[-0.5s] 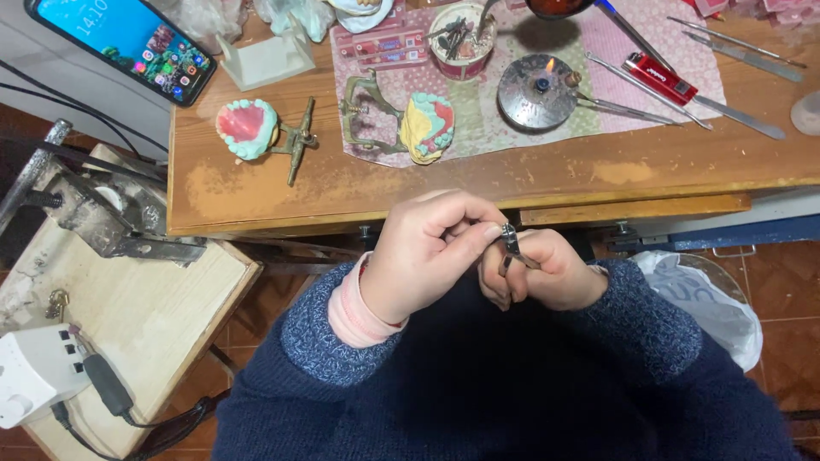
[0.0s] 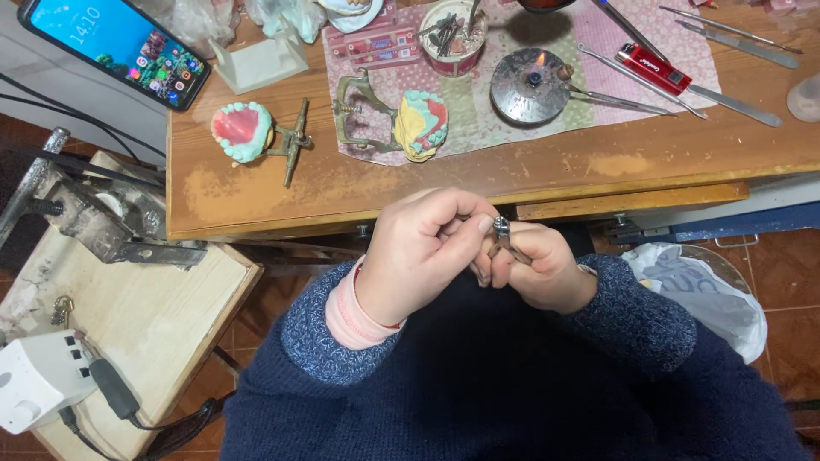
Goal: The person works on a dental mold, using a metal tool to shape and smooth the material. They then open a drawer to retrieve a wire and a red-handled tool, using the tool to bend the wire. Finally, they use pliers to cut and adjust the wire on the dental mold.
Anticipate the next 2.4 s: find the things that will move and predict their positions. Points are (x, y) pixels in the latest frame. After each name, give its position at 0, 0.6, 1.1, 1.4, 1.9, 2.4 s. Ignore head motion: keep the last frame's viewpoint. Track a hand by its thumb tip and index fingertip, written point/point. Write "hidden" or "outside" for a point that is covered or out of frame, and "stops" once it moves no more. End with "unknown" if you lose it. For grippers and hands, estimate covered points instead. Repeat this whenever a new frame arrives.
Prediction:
metal pliers: (504, 237) (492, 245) (760, 15) (702, 9) (678, 40) (678, 40)
translucent plastic bottle: (806, 99) (806, 99) (806, 99) (806, 99) (750, 127) (713, 145)
left hand: (479, 222)/(485, 215) (479, 233)/(487, 225) (336, 128)/(340, 130) (326, 91)/(331, 94) (368, 110)/(369, 105) (378, 110)/(377, 105)
right hand: (490, 265)/(501, 277) (505, 278)/(524, 293) (738, 63)/(757, 61) (717, 41)/(727, 26) unknown

